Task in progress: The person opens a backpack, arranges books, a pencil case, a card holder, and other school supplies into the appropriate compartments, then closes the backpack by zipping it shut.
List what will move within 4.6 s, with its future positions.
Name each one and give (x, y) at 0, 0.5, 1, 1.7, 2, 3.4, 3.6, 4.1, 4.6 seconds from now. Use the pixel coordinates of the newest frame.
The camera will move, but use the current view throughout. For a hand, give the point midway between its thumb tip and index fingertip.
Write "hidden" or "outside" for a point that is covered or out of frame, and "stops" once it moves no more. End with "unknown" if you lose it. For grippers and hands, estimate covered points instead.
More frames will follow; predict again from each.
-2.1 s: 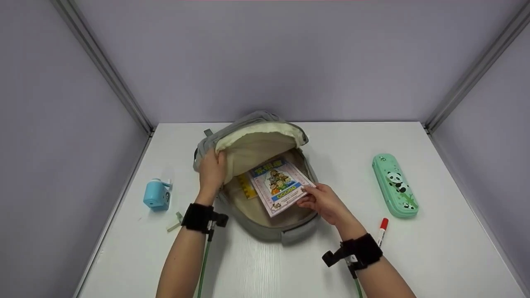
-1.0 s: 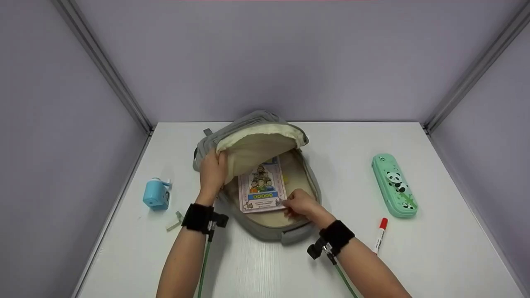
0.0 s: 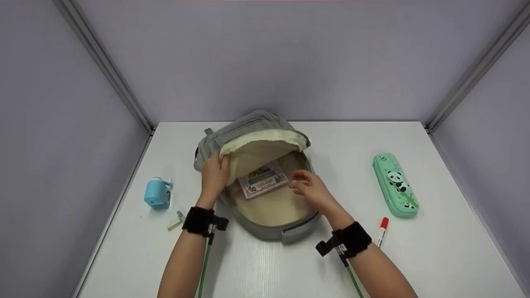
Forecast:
gray backpack: (258, 174) (258, 173) (258, 173) (260, 173) (265, 174) (280, 173) stops
left hand: (224, 160) (233, 176) (251, 203) (258, 206) (257, 206) (240, 178) (227, 172) (227, 171) (230, 178)
right hand: (291, 177) (304, 163) (310, 182) (314, 192) (315, 202) (286, 191) (276, 191) stops

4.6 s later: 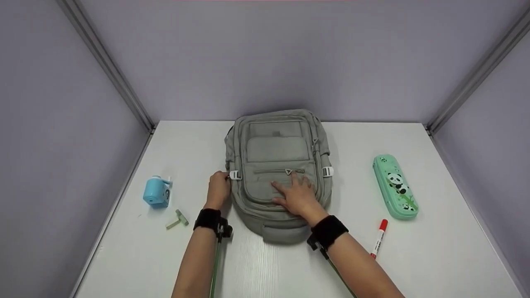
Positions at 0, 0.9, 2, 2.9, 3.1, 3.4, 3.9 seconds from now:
left hand: (229, 178) (230, 186) (231, 213) (254, 235) (254, 226) (249, 213) (252, 212)
right hand: (271, 191) (271, 191) (271, 190) (271, 189) (272, 192) (258, 212) (257, 228)

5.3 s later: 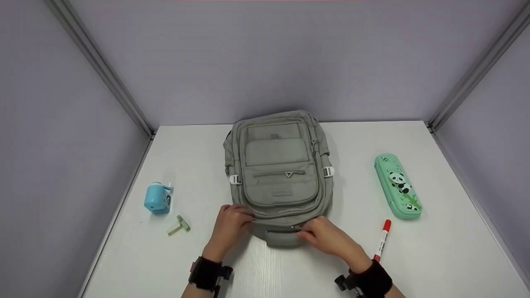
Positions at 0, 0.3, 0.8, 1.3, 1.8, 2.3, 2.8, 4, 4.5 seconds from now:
left hand: (253, 222) (253, 222) (256, 224) (292, 221) (298, 223) (297, 229) (296, 231) (297, 228) (283, 212)
right hand: (304, 238) (320, 227) (333, 213) (331, 208) (332, 215) (338, 204) (340, 182) (333, 165) (318, 149)

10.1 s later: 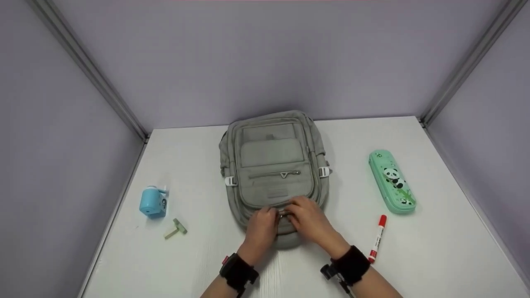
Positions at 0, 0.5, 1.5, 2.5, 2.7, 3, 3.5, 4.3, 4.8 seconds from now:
left hand: (277, 217) (273, 217) (236, 209) (223, 170) (222, 166) (222, 164) (230, 164) (269, 182) (258, 174)
right hand: (284, 215) (285, 208) (288, 207) (292, 202) (293, 203) (293, 204) (294, 194) (295, 176) (298, 177)

